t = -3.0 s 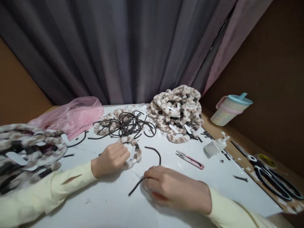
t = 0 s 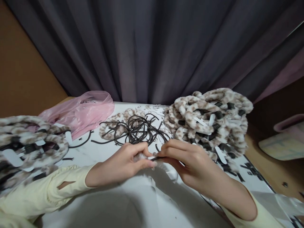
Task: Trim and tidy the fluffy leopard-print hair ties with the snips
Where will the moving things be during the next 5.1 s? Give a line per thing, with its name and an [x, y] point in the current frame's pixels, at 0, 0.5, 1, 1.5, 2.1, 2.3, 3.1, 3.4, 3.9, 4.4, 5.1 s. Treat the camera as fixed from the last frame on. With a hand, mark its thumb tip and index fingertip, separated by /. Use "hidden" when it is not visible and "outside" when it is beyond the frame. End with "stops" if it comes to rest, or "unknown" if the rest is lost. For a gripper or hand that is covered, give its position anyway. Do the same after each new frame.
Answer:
fluffy leopard-print hair tie: [151, 158] [154, 163] [153, 164] [152, 157] [143, 153] [145, 152] [155, 149] [156, 154] [156, 164] [159, 168] [159, 168]
black cord piece: [155, 158] [158, 157] [158, 159] [157, 145] [149, 149] [151, 151] [155, 152] [158, 162] [159, 157] [156, 160] [156, 157]
left hand: [155, 163]/[147, 163] [157, 161]/[151, 164] [150, 167]/[156, 159] [152, 154]/[150, 157] [148, 144]/[148, 141] [152, 145]/[151, 144] [150, 155]/[155, 152] [154, 168]/[157, 169] [149, 170]/[160, 173] [152, 177]/[167, 176] [153, 175]/[160, 176]
right hand: [165, 155]/[157, 160] [169, 152]/[163, 158] [163, 156]/[159, 156] [166, 145]/[154, 144] [149, 150]/[152, 160] [149, 150]/[159, 162] [171, 159]/[164, 162] [162, 156]/[161, 163] [167, 153]/[164, 160] [161, 169]/[155, 156] [163, 170]/[165, 174]

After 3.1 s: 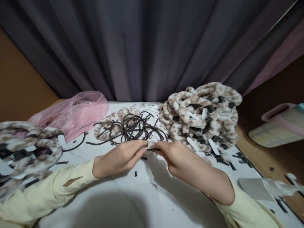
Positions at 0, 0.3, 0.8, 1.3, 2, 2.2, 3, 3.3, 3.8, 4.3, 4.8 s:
fluffy leopard-print hair tie: [150, 146] [151, 151] [151, 160] [154, 164] [153, 163] [149, 158] [156, 139] [155, 139] [156, 133] [156, 140] [159, 140]
black cord piece: [150, 149] [153, 158] [154, 154] [150, 156] [150, 153] [148, 149] [159, 134] [155, 132] [155, 136] [156, 134] [161, 133]
left hand: [144, 152]/[150, 149] [149, 165]/[153, 165] [144, 167]/[156, 168] [147, 173]/[161, 171] [147, 171]/[154, 172] [150, 165]/[149, 165] [155, 134]/[158, 135] [156, 119]/[151, 128] [153, 125]/[154, 131] [150, 131]/[154, 138] [159, 128]/[159, 133]
right hand: [166, 154]/[160, 157] [157, 153]/[157, 159] [161, 149]/[159, 156] [156, 164]/[150, 152] [157, 165]/[159, 169] [155, 159]/[157, 163] [163, 137]/[163, 143] [168, 130]/[162, 123] [155, 137]/[162, 149] [162, 145]/[165, 155] [174, 132]/[166, 137]

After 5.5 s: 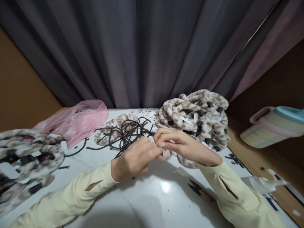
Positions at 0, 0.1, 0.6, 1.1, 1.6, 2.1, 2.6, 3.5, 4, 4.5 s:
fluffy leopard-print hair tie: [161, 149] [160, 154] [156, 162] [155, 142] [154, 140] [155, 138] [160, 132] [152, 138] [151, 146] [156, 150]
black cord piece: [157, 148] [158, 151] [157, 162] [154, 138] [154, 138] [156, 138] [158, 137] [153, 132] [157, 133] [160, 140]
left hand: [159, 153]/[164, 152] [161, 163]/[162, 165] [164, 177]/[155, 179] [154, 145]/[157, 144] [153, 141]/[151, 143] [155, 139]/[157, 135] [157, 123]/[156, 131] [156, 122]/[151, 128] [157, 128]/[151, 137] [166, 137]/[156, 142]
right hand: [157, 144]/[158, 151] [159, 146]/[157, 148] [164, 174]/[167, 181] [161, 144]/[155, 146] [162, 140]/[154, 141] [166, 139]/[154, 140] [165, 128]/[158, 132] [153, 134]/[159, 145] [170, 134]/[159, 135] [167, 134]/[163, 142]

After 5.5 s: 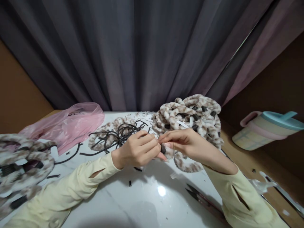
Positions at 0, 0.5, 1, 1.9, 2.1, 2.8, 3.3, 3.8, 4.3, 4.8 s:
fluffy leopard-print hair tie: [161, 151] [154, 147] [149, 143] [152, 151] [153, 153] [163, 163] [152, 164] [154, 165] [151, 160] [151, 168]
black cord piece: [162, 149] [154, 138] [153, 139] [159, 136] [159, 136] [163, 155] [152, 159] [158, 166] [153, 162] [158, 175]
left hand: [167, 158]/[156, 151] [159, 135]/[155, 139] [153, 125]/[150, 134] [155, 133]/[151, 139] [156, 134]/[152, 142] [161, 158]/[155, 161] [149, 164]/[146, 161] [155, 164]/[149, 177] [147, 167]/[147, 171] [149, 177]/[145, 184]
right hand: [164, 144]/[159, 147] [166, 132]/[161, 130] [149, 140]/[149, 148] [164, 133]/[166, 139] [165, 134]/[166, 140] [162, 149]/[171, 157] [151, 150]/[155, 156] [164, 175]/[158, 178] [164, 178]/[158, 183] [164, 173]/[162, 178]

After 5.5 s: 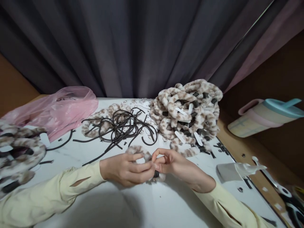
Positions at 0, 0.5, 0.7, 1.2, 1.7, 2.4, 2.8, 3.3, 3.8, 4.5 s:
fluffy leopard-print hair tie: [145, 163] [143, 160] [143, 162] [148, 161] [151, 159] [144, 168] [143, 168] [144, 167] [143, 165] [146, 168]
black cord piece: [156, 172] [153, 165] [153, 169] [155, 162] [157, 160] [154, 159] [152, 158] [151, 154] [150, 152] [149, 155]
left hand: [142, 176]/[149, 181] [136, 176]/[148, 175] [138, 183]/[144, 180] [142, 177]/[148, 172] [139, 161]/[154, 161] [150, 163]/[145, 164] [150, 158]/[143, 165] [149, 153]/[143, 164] [147, 152]/[142, 162] [147, 153]/[142, 161]
right hand: [151, 165]/[155, 162] [155, 161]/[153, 160] [153, 173]/[151, 174] [154, 163]/[152, 163] [157, 161]/[156, 164] [164, 166]/[152, 162] [160, 162]/[149, 159] [158, 158]/[149, 151] [154, 156]/[147, 159] [159, 161]/[152, 169]

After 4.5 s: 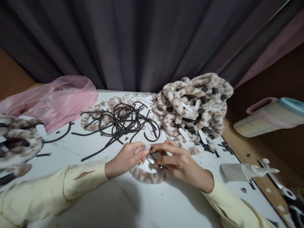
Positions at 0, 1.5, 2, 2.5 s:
fluffy leopard-print hair tie: [149, 165] [148, 170] [145, 179] [146, 180]
black cord piece: [152, 153] [155, 150] [177, 197] [166, 156]
left hand: [150, 150]/[144, 158] [152, 144]/[146, 159] [150, 153]/[145, 162] [150, 163]/[158, 155]
right hand: [162, 159]/[155, 168] [159, 154]/[159, 152] [184, 187]/[195, 192] [182, 157]/[167, 155]

